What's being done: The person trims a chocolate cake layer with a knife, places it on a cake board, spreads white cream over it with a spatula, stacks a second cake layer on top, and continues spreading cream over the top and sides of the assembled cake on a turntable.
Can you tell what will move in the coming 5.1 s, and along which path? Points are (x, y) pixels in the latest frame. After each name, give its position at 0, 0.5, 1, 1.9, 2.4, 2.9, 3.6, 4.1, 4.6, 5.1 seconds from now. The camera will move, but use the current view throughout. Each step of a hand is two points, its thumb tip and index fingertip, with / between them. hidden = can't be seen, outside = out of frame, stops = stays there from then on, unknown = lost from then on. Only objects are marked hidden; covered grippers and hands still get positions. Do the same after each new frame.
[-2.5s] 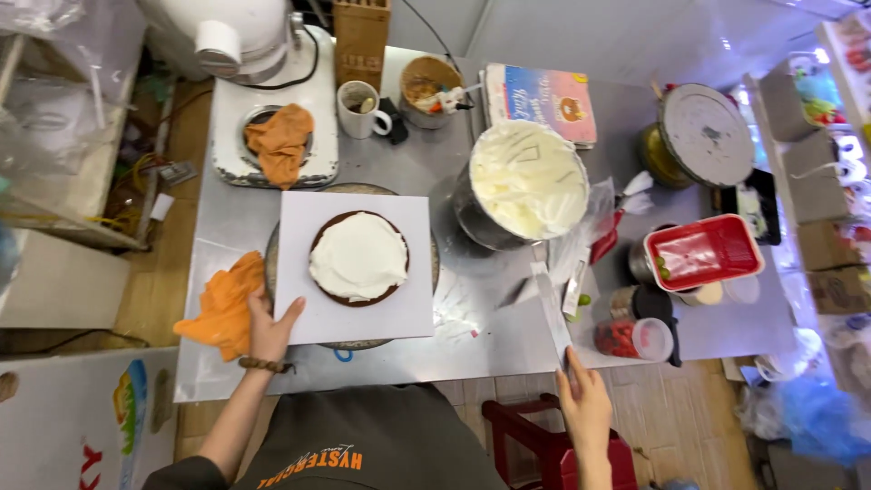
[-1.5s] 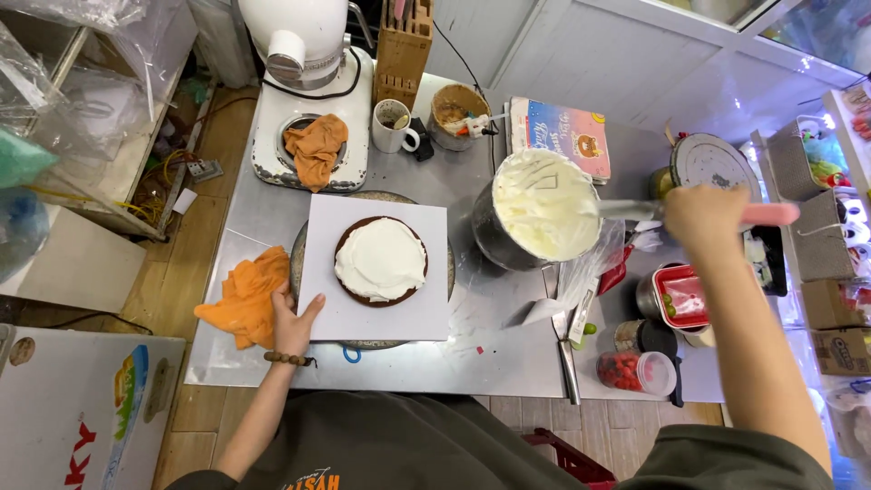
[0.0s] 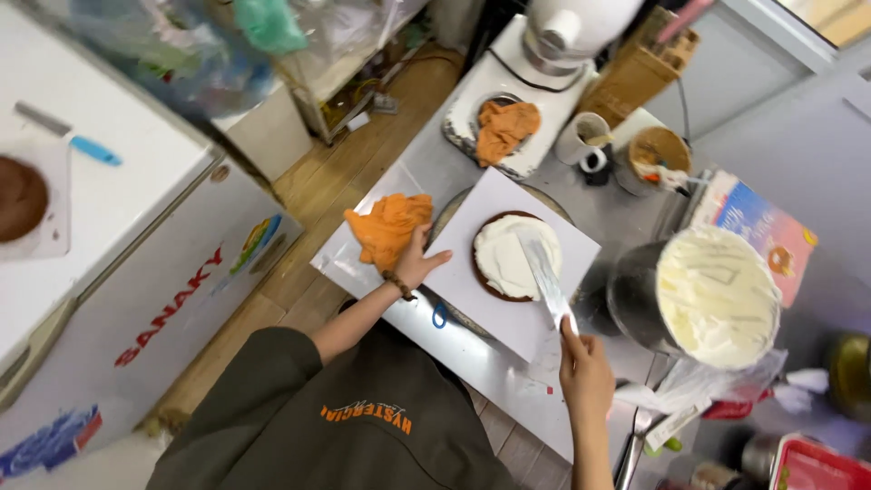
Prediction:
icing spatula with pink handle: (555, 299) (433, 251) (321, 207) (273, 250) (375, 277) (623, 368) (636, 355) (624, 286) (633, 297) (621, 303)
square white cake board: (512, 263) (536, 265) stops
chocolate cake layer topped with white cream: (516, 256) (549, 258) (549, 258) (549, 258) (549, 258) (549, 258) hidden hidden hidden hidden
plain round chocolate cake layer: (14, 199) (14, 199) (42, 203) outside (238, 217) (542, 232) (565, 259) (560, 261) (563, 262) (555, 261)
round metal cake turntable: (506, 265) hidden hidden (536, 264) stops
left hand: (449, 255)/(431, 225) (382, 220)/(362, 186) (99, 218)/(41, 184) outside unknown

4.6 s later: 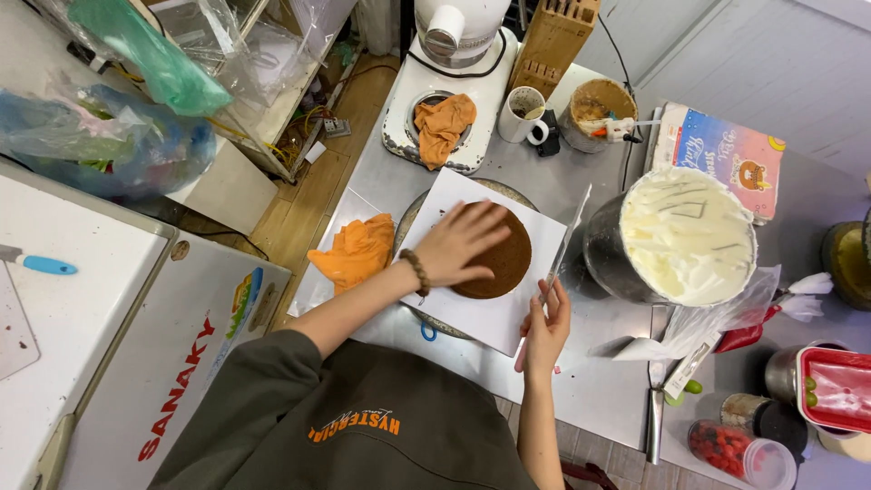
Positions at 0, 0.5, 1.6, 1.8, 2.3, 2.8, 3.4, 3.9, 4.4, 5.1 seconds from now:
icing spatula with pink handle: (555, 269) (548, 278) (642, 258) (722, 260) (805, 297) (698, 257) (434, 250) (423, 227) (431, 253) (507, 212)
square white cake board: (479, 260) (479, 260) (479, 260) (479, 260) (479, 260) (465, 257) stops
left hand: (491, 272)/(502, 225) (498, 285)/(514, 238) (509, 281)/(521, 227) (511, 284)/(519, 223) (446, 255)/(426, 203) (425, 325)/(420, 312) (424, 304)/(414, 292) (425, 317)/(421, 298) (419, 309)/(418, 294) (395, 274)/(403, 269)
right hand: (534, 300)/(550, 279) (532, 305)/(549, 285) (641, 294)/(650, 277) (754, 286)/(753, 271) (808, 297)/(816, 312) (731, 296)/(717, 276) (457, 253)/(452, 252) (440, 238)/(436, 232) (448, 242)/(453, 241) (529, 219)/(514, 204)

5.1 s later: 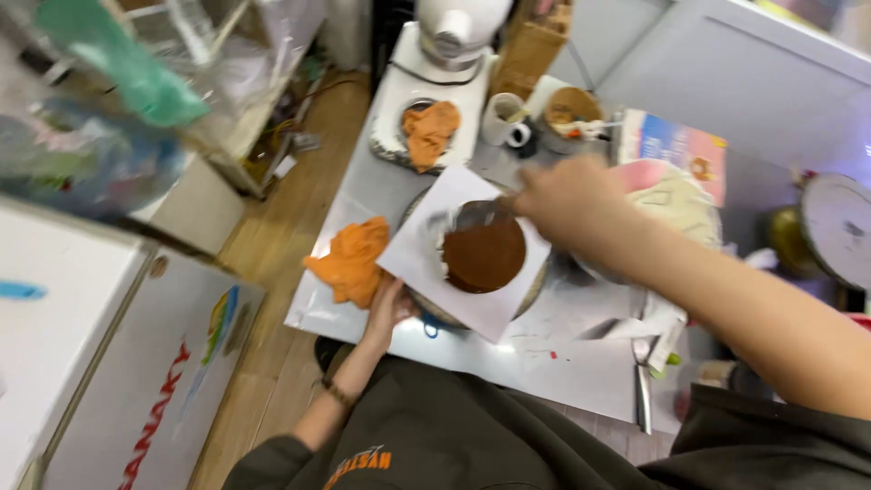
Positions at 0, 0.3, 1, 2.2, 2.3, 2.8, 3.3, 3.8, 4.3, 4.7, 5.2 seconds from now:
icing spatula with pink handle: (524, 203) (773, 179) (743, 220) (466, 236) (462, 240) (453, 222) (455, 212) (445, 250) (460, 249) (456, 227) (744, 162)
square white cake board: (467, 252) (466, 250) (463, 256) (490, 256) (487, 254) (483, 257) (490, 260) (484, 259) (483, 263) (481, 259) (465, 253)
plain round chocolate cake layer: (483, 248) (481, 243) (478, 249) (493, 254) (488, 253) (493, 255) (498, 260) (487, 256) (488, 258) (488, 257) (473, 250)
round metal cake turntable: (471, 256) (468, 251) (468, 257) (489, 262) (487, 261) (482, 262) (486, 265) (480, 263) (478, 268) (477, 264) (462, 258)
left hand: (401, 280)/(405, 275) (448, 314)/(437, 307) (446, 317)/(435, 310) (434, 305)/(432, 292) (433, 305)/(430, 292) (459, 331)/(455, 320) (471, 345)/(469, 343) (422, 308)/(421, 304) (400, 260)/(406, 262) (398, 266)/(403, 270) (380, 270)/(388, 270)
right hand: (547, 207)/(530, 195) (763, 168)/(764, 166) (746, 217)/(750, 215) (479, 246)/(481, 245) (473, 242)/(478, 245) (462, 232)/(466, 234) (459, 224)/(460, 220) (451, 244)/(456, 245) (469, 247)/(474, 247) (465, 235)/(470, 232) (740, 173)/(730, 159)

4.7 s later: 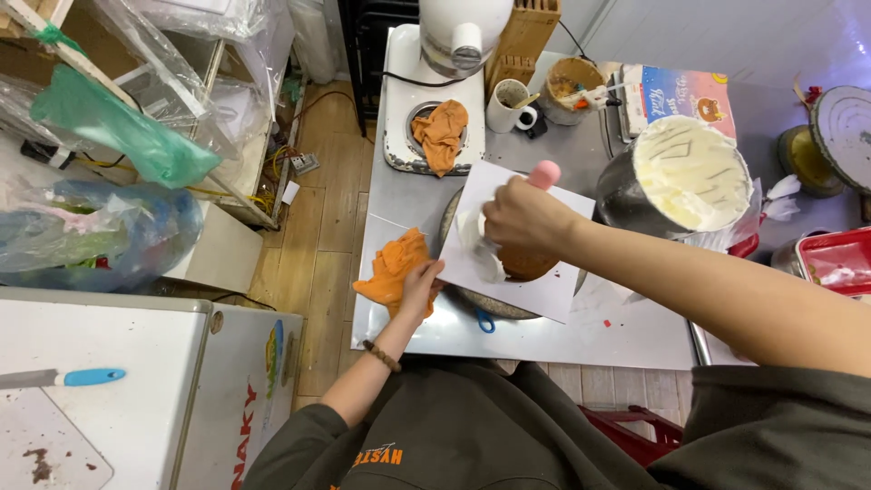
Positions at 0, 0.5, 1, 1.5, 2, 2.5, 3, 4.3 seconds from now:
icing spatula with pink handle: (506, 218) (781, 100) (738, 143) (765, 150) (526, 218) (507, 219) (496, 207) (520, 232)
plain round chocolate cake layer: (525, 238) (508, 234) (503, 225) (511, 230) (526, 230) (527, 231) (520, 231) (520, 227)
left hand: (440, 264)/(445, 266) (425, 271)/(430, 269) (454, 272)/(453, 272) (462, 287)/(462, 285) (471, 278)/(461, 273) (478, 286)/(474, 277) (487, 303)/(488, 301) (483, 300)/(464, 279)
right hand: (516, 224)/(521, 220) (779, 112)/(765, 99) (737, 145)/(734, 146) (806, 162)/(788, 156) (544, 224)/(532, 221) (521, 220)/(505, 224) (505, 209)/(513, 207) (527, 228)/(524, 227)

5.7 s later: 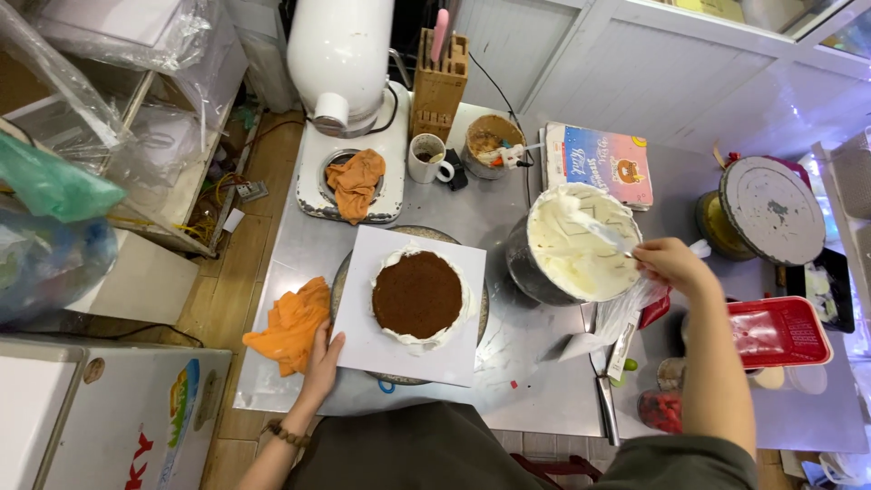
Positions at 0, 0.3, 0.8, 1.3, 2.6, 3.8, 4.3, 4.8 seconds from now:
icing spatula with pink handle: (619, 242) (589, 253) (377, 310) (375, 310) (365, 294) (364, 292) (379, 325) (384, 323)
round metal cake turntable: (410, 305) (411, 306) (406, 311) (401, 310) (389, 309) (403, 301) stops
left hand: (339, 334)/(335, 319) (349, 337)/(340, 317) (358, 346)/(353, 322) (360, 362)/(353, 338) (330, 323)/(319, 308) (346, 334)/(347, 308) (361, 342)/(374, 329) (352, 328)/(359, 318)
right hand: (636, 253)/(632, 260) (623, 278)/(605, 255) (390, 320)/(385, 312) (384, 308)/(378, 306) (375, 305)/(378, 302) (370, 303)/(375, 301) (391, 329)/(394, 331) (399, 328)/(401, 329)

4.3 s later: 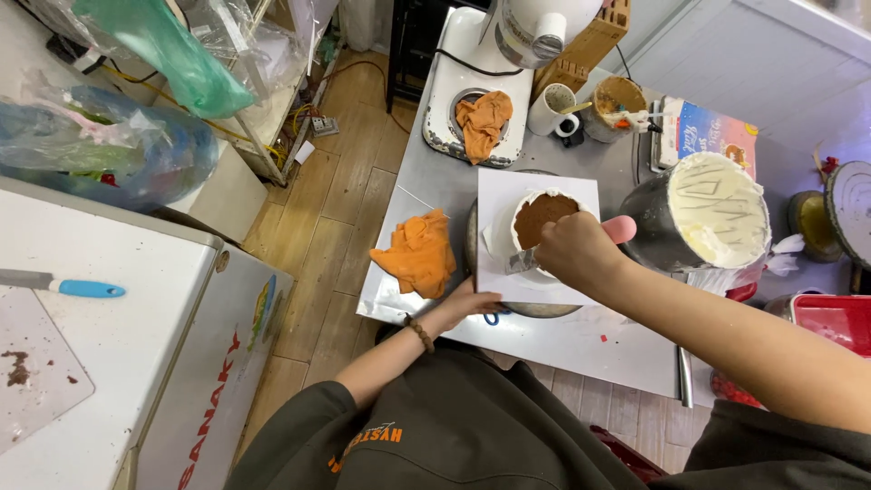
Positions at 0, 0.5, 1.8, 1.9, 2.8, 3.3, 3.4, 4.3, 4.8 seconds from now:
icing spatula with pink handle: (555, 250) (558, 250) (555, 248) (558, 249) (568, 286) (751, 206) (728, 225) (737, 257) (646, 385)
square white cake board: (539, 238) (540, 239) (531, 236) (534, 237) (534, 264) (535, 238) (539, 233) (527, 237) (535, 237)
left hand: (492, 275)/(494, 268) (481, 261)/(477, 256) (421, 232)/(461, 236) (434, 242)/(475, 259) (454, 234)/(465, 235) (494, 303)/(493, 291) (494, 293)/(487, 287) (490, 300)/(481, 282) (482, 287)/(479, 266)
right hand: (569, 255)/(571, 258) (574, 255)/(575, 257) (570, 255)/(571, 257) (572, 253)/(573, 255) (583, 287)/(582, 289) (734, 245)/(746, 221) (712, 253)/(726, 232) (735, 272)/(720, 282) (638, 398)/(624, 407)

